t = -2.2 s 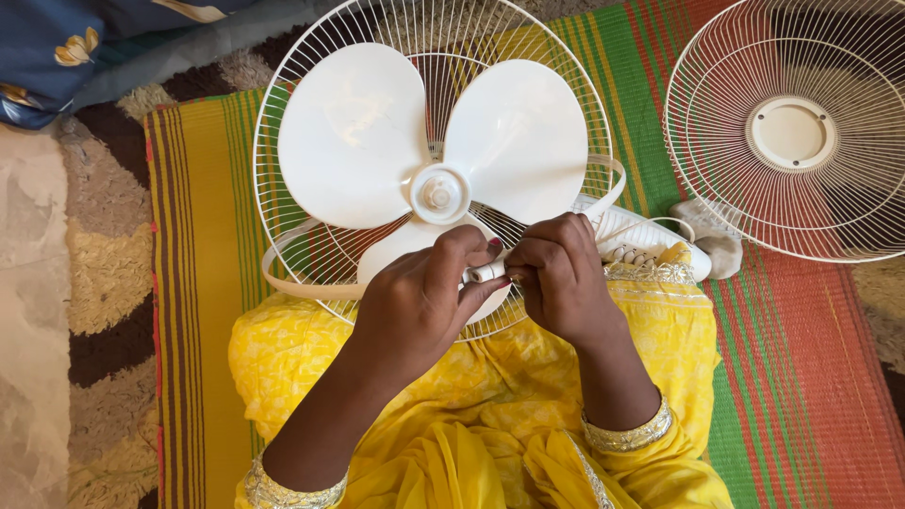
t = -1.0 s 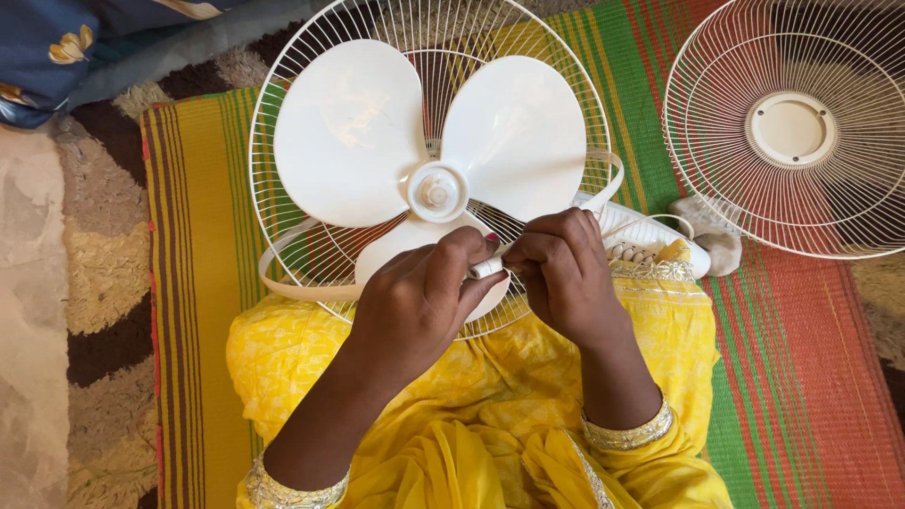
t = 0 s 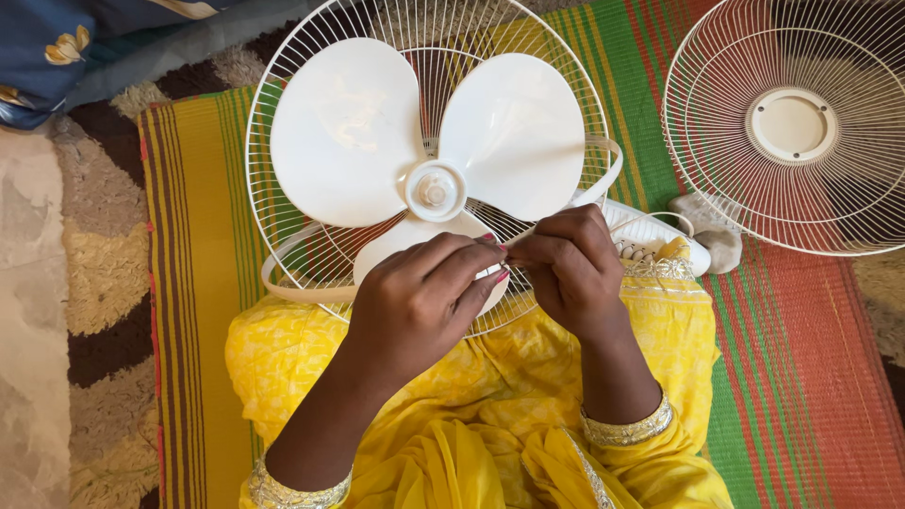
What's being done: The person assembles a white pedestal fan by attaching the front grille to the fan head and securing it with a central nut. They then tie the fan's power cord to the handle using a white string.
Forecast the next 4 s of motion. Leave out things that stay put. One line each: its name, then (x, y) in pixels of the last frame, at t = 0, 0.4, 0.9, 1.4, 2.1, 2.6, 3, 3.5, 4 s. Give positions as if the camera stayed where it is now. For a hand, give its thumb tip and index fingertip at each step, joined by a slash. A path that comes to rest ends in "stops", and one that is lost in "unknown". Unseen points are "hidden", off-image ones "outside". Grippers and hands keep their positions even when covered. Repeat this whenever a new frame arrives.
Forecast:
white plastic grille rim ring: (495, 267) (495, 268) (499, 266) (505, 263) (507, 260) (484, 268) (474, 259) (465, 256) (455, 264)
left hand: (495, 276)/(495, 253) (502, 277)/(491, 260) (501, 284)/(485, 269) (503, 286)/(492, 271) (504, 286)/(490, 274) (484, 280)/(476, 261) (467, 264)/(463, 250) (459, 269)/(454, 253) (441, 283)/(443, 261)
right hand: (514, 244)/(521, 247) (517, 246)/(527, 246) (505, 260)/(517, 249) (517, 257)/(522, 247) (512, 254)/(524, 252) (500, 252)/(504, 247) (482, 248)/(491, 243) (474, 253)/(482, 249) (458, 264)/(467, 261)

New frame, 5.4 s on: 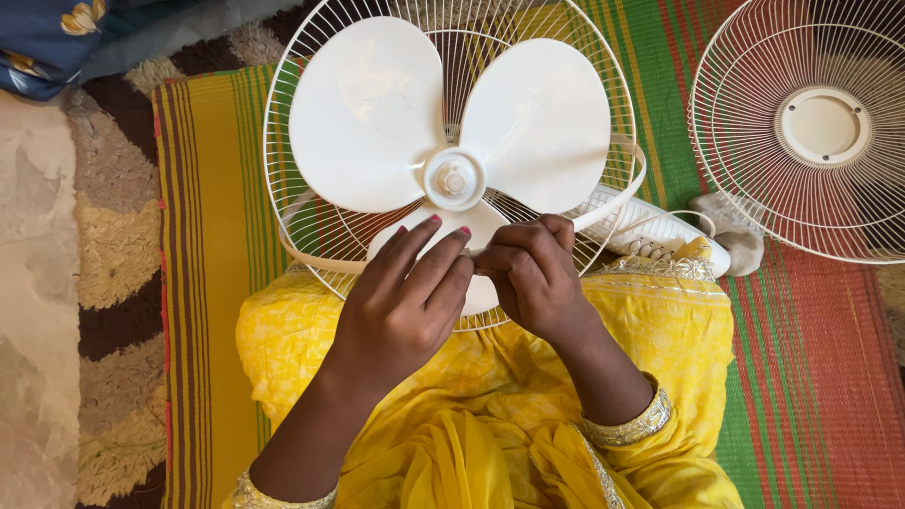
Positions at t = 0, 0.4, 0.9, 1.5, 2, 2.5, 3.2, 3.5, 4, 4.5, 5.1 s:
white fan with blades and rear grille: (454, 178) (454, 178) (454, 178) (454, 178) (454, 178) (454, 178) (454, 178) (454, 178) (454, 178) (457, 167) (466, 150)
white plastic grille rim ring: (472, 253) (473, 260) (473, 261) (468, 256) (466, 254) (453, 257) (439, 273) (436, 281) (463, 293) (471, 258) (495, 182)
left hand: (458, 276)/(458, 256) (463, 278)/(459, 256) (463, 279)/(458, 261) (455, 274)/(456, 257) (460, 275)/(454, 255) (442, 267)/(439, 245) (426, 276)/(423, 260) (428, 283)/(417, 266) (284, 249)/(291, 236) (309, 241)/(297, 210) (317, 209)/(319, 200)
right hand: (474, 258)/(485, 256) (476, 259)/(486, 259) (473, 262)/(484, 261) (472, 257)/(484, 258) (473, 254)/(485, 254) (463, 261)/(467, 250) (457, 274)/(455, 267) (456, 284)/(456, 277) (490, 301)/(492, 289) (498, 259)/(496, 250) (524, 174)/(531, 172)

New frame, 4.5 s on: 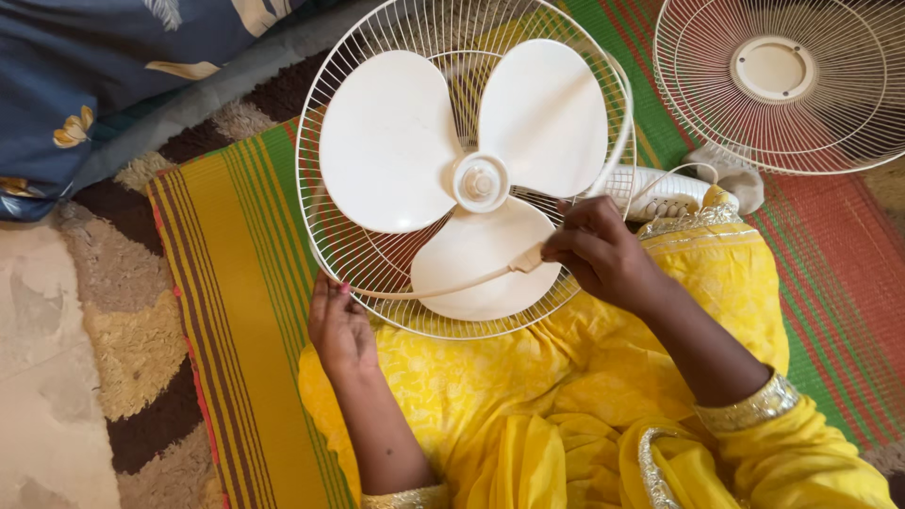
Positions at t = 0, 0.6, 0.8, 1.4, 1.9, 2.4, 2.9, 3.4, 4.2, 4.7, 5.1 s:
white fan with blades and rear grille: (481, 182) (475, 168) (470, 143) (488, 89) (500, 78) (503, 95) stops
white plastic grille rim ring: (526, 260) (535, 184) (523, 182) (533, 168) (572, 133) (558, 191) (479, 265) (454, 262) (479, 259) (479, 260) (468, 266)
left hand: (347, 288)/(324, 262) (344, 255)/(343, 247) (341, 223)/(335, 219) (391, 150)/(338, 141) (486, 165)/(443, 139) (545, 188)/(541, 176) (465, 268)/(462, 259) (448, 269)/(445, 259) (477, 266)/(470, 254) stops
right hand: (551, 255)/(550, 246) (559, 171)/(569, 167) (540, 173)/(549, 168) (556, 166)/(557, 167) (598, 139)/(603, 138) (578, 189)/(585, 193) (494, 270)/(496, 262) (470, 268)/(467, 266) (488, 264)/(493, 258) (490, 264)/(497, 264) (482, 269)/(483, 262)

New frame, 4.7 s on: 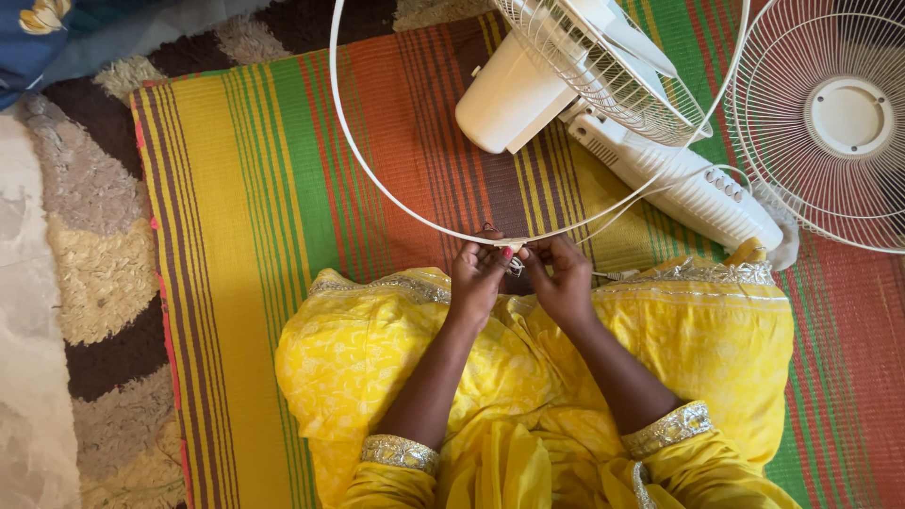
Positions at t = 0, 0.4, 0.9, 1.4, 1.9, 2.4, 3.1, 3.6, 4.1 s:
white plastic grille rim ring: (511, 243) (500, 247) (498, 250) (401, 242) (407, 205) (385, 257) (505, 235) (486, 240) (512, 290)
left hand: (510, 251)/(503, 236) (504, 254)/(500, 238) (499, 259)/(492, 237) (503, 253)/(508, 238) (503, 247)/(511, 234) (502, 242)/(504, 228) (503, 253)/(499, 215) (474, 258)/(471, 232) (479, 312)/(490, 271)
right hand: (523, 250)/(530, 251) (519, 253)/(522, 246) (519, 264)/(515, 252) (515, 256)/(516, 244) (522, 247)/(528, 239) (521, 247)/(522, 233) (519, 232)/(521, 228) (506, 234)/(512, 231) (542, 277)/(547, 277)

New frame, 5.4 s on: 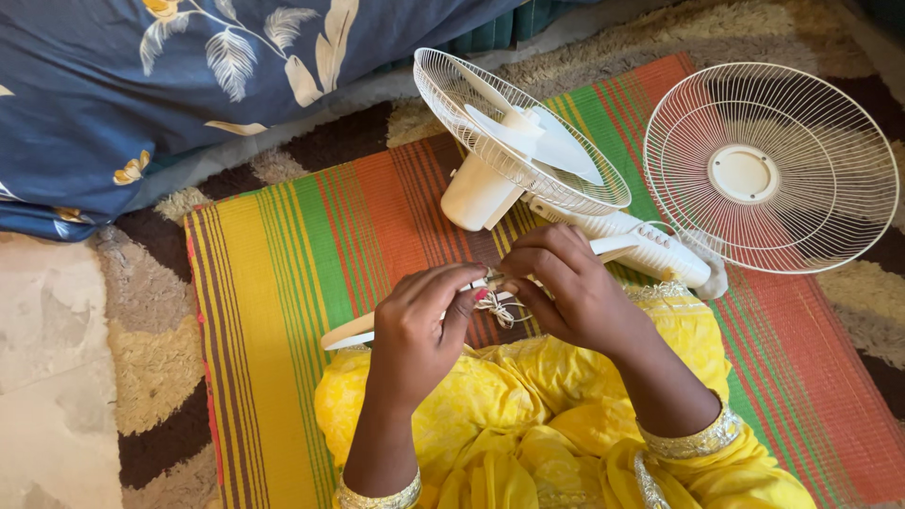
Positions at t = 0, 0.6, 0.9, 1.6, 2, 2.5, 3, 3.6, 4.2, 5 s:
white plastic grille rim ring: (484, 281) (490, 269) (484, 272) (489, 272) (491, 274) (487, 279) (479, 300) (464, 295) (490, 306) (485, 305)
left hand: (477, 290)/(476, 272) (488, 277)/(487, 258) (480, 279)/(481, 262) (480, 284)/(483, 256) (492, 282)/(480, 260) (510, 297)/(477, 271) (470, 312)/(468, 292) (448, 298)/(455, 289) (486, 307)/(493, 303) (481, 310)/(486, 297)
right hand: (509, 286)/(507, 265) (517, 267)/(515, 255) (507, 274)/(507, 262) (508, 279)/(508, 265) (516, 282)/(514, 262) (509, 272)/(510, 263) (502, 299)/(502, 290) (485, 292)/(481, 286) (499, 302)/(500, 295) (491, 304)/(495, 289)

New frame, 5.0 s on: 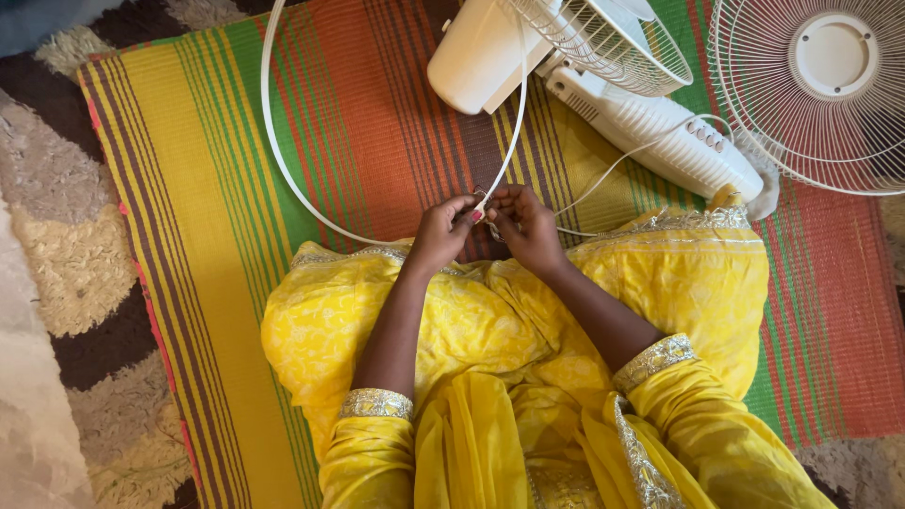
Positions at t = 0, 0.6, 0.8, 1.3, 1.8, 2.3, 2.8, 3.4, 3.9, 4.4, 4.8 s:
white plastic grille rim ring: (481, 211) (483, 206) (483, 202) (382, 211) (430, 243) (486, 137) (483, 137) (473, 145) (475, 155) (470, 158) (465, 160)
left hand: (476, 216)/(482, 200) (476, 214)/(481, 197) (479, 211)/(483, 193) (502, 201)/(499, 168) (592, 201)/(552, 129) (682, 121)/(696, 74) (629, 119)/(648, 97) (635, 115)/(646, 102) (641, 117)/(653, 103) (630, 121)/(642, 104) (628, 138)/(640, 113)
right hand: (489, 211)/(495, 192) (493, 204)/(498, 190) (492, 200)/(495, 186) (510, 193)/(515, 184) (597, 134)/(656, 152) (659, 112)/(717, 132) (631, 124)/(699, 114) (631, 122)/(658, 100) (634, 115)/(656, 123) (637, 121)/(653, 90) (614, 134)/(634, 107)

